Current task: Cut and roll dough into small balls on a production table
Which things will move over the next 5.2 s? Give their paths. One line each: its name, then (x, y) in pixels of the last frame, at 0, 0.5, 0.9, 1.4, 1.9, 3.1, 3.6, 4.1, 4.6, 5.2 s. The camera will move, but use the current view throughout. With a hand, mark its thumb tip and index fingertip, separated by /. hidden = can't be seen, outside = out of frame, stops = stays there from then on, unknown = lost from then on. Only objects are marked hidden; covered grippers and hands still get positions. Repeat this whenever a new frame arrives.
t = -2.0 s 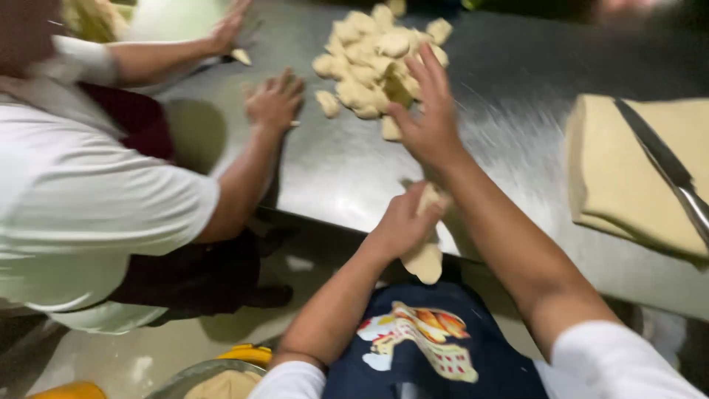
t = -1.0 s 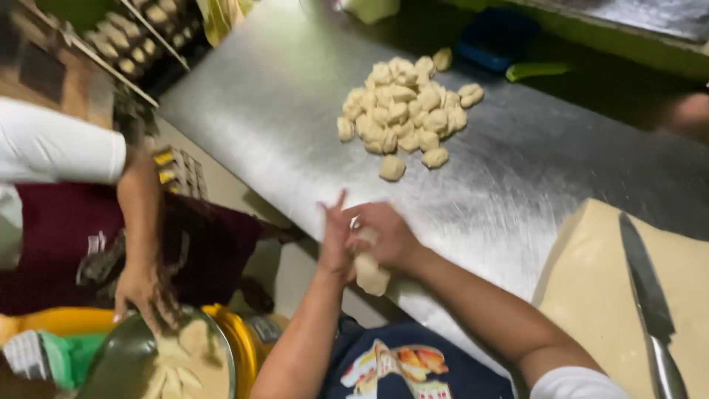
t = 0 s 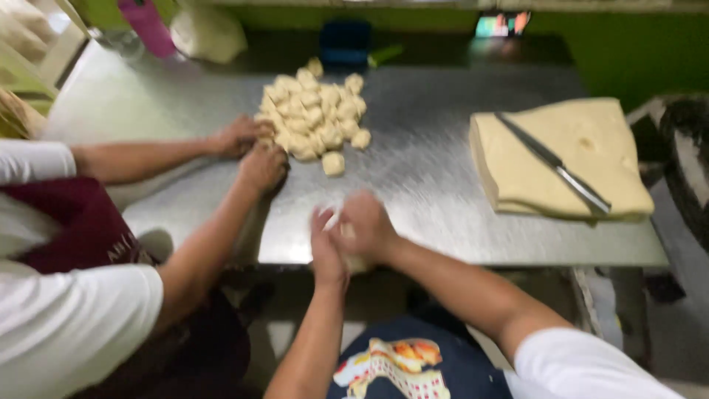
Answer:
steel kitchen knife: (552, 162) (552, 162) (552, 162) (552, 162) (552, 162) (540, 175) (489, 147) (516, 239) (555, 156) (517, 156)
short dough strip: (352, 249) (404, 272) (372, 252) (350, 244) (369, 247) (303, 181) stops
dough strip: hidden hidden hidden hidden hidden hidden (486, 176) (421, 202) (417, 218) (406, 153)
left hand: (313, 223)/(322, 210) (402, 241)/(398, 251) (352, 205)/(360, 205) (336, 220)/(353, 230) (378, 244)/(367, 212) (481, 148)/(475, 118) (469, 152)/(466, 137) (378, 204)/(369, 195) (369, 255)/(345, 239) (416, 121)/(407, 102)
right hand: (328, 231)/(344, 228) (343, 186)/(353, 171) (360, 229)/(362, 219) (331, 230)/(339, 220) (383, 211)/(383, 179) (535, 201)/(546, 184) (483, 145)/(484, 116) (542, 280)/(527, 235) (552, 186)/(562, 152) (423, 132)/(432, 106)

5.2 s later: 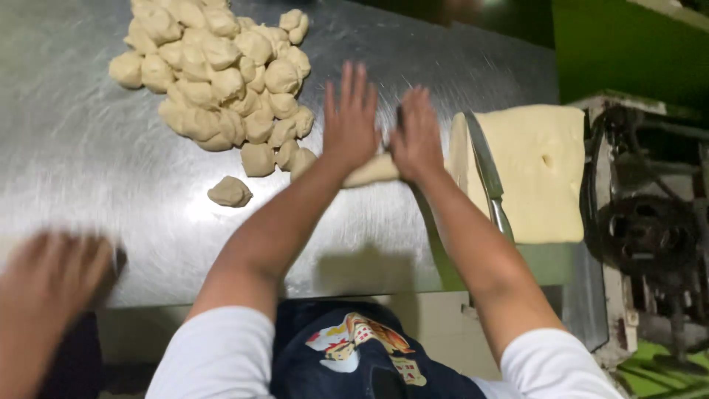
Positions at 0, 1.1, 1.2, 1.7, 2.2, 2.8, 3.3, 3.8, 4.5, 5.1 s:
dough strip: (366, 170) (357, 281) (353, 284) (311, 297) (292, 291) (298, 271) (305, 296) (252, 286) (288, 298) (246, 339)
left hand: (383, 128)/(375, 95) (380, 243)/(391, 255) (367, 250)/(384, 260) (293, 268)/(308, 260) (250, 234)/(274, 237) (263, 252)/(267, 247) (299, 288)/(301, 280) (202, 238)/(236, 225) (253, 289)/(266, 260) (173, 293)/(211, 240)
right hand: (388, 137)/(404, 104) (384, 283)/(384, 249) (378, 279)/(382, 264) (273, 250)/(281, 199) (263, 281)/(262, 253) (275, 267)/(284, 236) (183, 203)/(205, 132) (216, 266)/(215, 239) (283, 295)/(285, 273) (204, 335)/(206, 284)

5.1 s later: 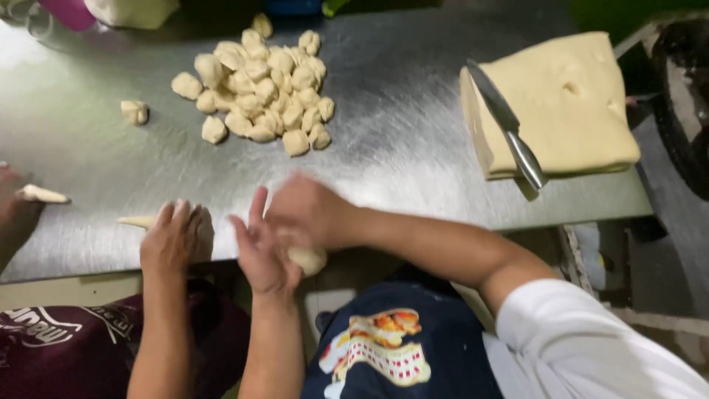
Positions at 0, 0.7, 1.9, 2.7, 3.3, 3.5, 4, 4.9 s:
steel kitchen knife: (507, 125) (507, 125) (507, 125) (507, 125) (507, 125) (507, 125) (507, 126) (492, 101)
dough strip: (304, 255) (399, 243) (298, 220) (305, 226) (377, 280) (239, 178) (215, 146) (215, 146)
left hand: (247, 212)/(272, 187) (404, 209)/(405, 210) (276, 195)/(297, 186) (269, 189)/(277, 167) (353, 261)/(367, 255) (256, 169)/(242, 155) (422, 98)/(399, 78) (471, 108)/(466, 87)
right hand: (265, 224)/(264, 196) (287, 164)/(274, 108) (268, 205)/(282, 189) (296, 206)/(304, 191) (283, 188)/(288, 156) (355, 187)/(359, 157) (519, 172)/(515, 137) (500, 128)/(499, 95)

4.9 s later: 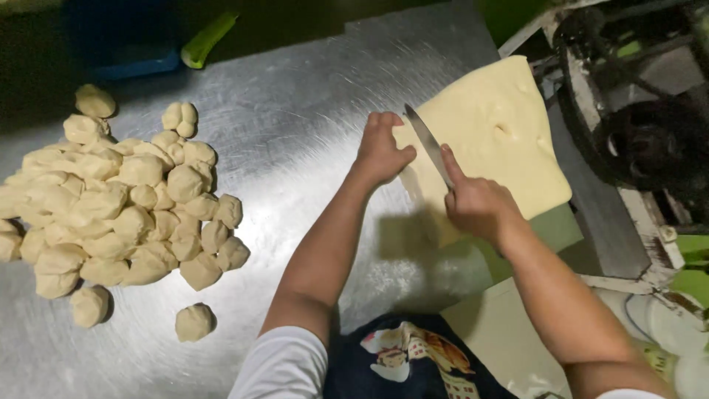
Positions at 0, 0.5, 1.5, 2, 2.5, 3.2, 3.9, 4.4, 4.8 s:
steel kitchen knife: (439, 161) (461, 166) (509, 179) (496, 184) stops
long dough strip: hidden (429, 198) (412, 293) (357, 241) (335, 210) (343, 227) (360, 275) (342, 319) (309, 393)
left hand: (412, 154)/(401, 128) (407, 167)/(396, 152) (395, 347)/(375, 341) (356, 232)/(327, 208) (321, 170)/(306, 140) (342, 216)/(318, 183) (332, 291)/(311, 262) (316, 306)/(316, 279) (230, 375)/(293, 342)
right hand: (454, 194)/(444, 148) (440, 177)/(427, 137) (526, 246)/(521, 199) (342, 224)/(338, 182) (356, 212)/(364, 191) (347, 190)/(355, 164) (436, 273)/(418, 231) (394, 376)/(386, 353) outside

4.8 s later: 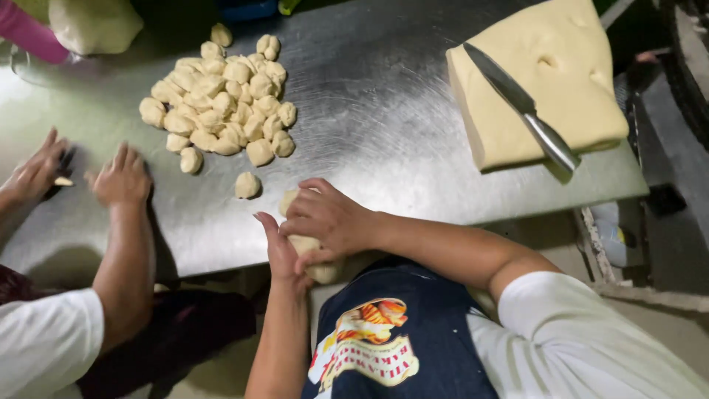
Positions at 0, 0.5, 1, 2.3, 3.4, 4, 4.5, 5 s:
long dough strip: (307, 238) (325, 239) (304, 233) (328, 208) (304, 226) (292, 250) (348, 240) (288, 236)
left hand: (254, 207)/(305, 202) (314, 236)/(308, 235) (207, 251)/(242, 218) (331, 239)/(342, 248) (254, 207)/(273, 202) (225, 224)/(252, 202) (312, 215)/(328, 209) (256, 209)/(271, 200)
right hand: (295, 273)/(276, 232) (274, 236)/(279, 225) (236, 278)/(227, 245) (233, 188)/(232, 144) (256, 224)/(257, 196) (234, 256)/(242, 234) (258, 196)/(247, 155) (272, 234)/(249, 214)

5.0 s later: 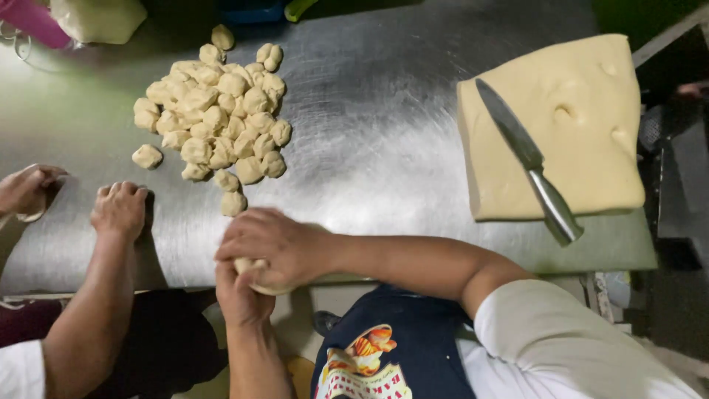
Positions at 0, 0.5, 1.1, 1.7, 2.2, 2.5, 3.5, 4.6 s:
long dough strip: (260, 277) (222, 299) (299, 291) (263, 299) (229, 348) (226, 318) (244, 306) (311, 267)
left hand: (232, 243)/(250, 232) (171, 281)/(205, 241) (294, 275)/(302, 293) (226, 279)/(243, 256) (169, 311)/(209, 264) (185, 280)/(220, 256) (229, 305)/(220, 276) (289, 256)/(307, 259)
right hand: (238, 285)/(220, 256) (184, 271)/(193, 252) (231, 223)/(233, 197) (217, 290)/(211, 267) (181, 314)/(193, 289) (168, 322)/(179, 281) (226, 292)/(230, 274) (270, 275)/(278, 257)

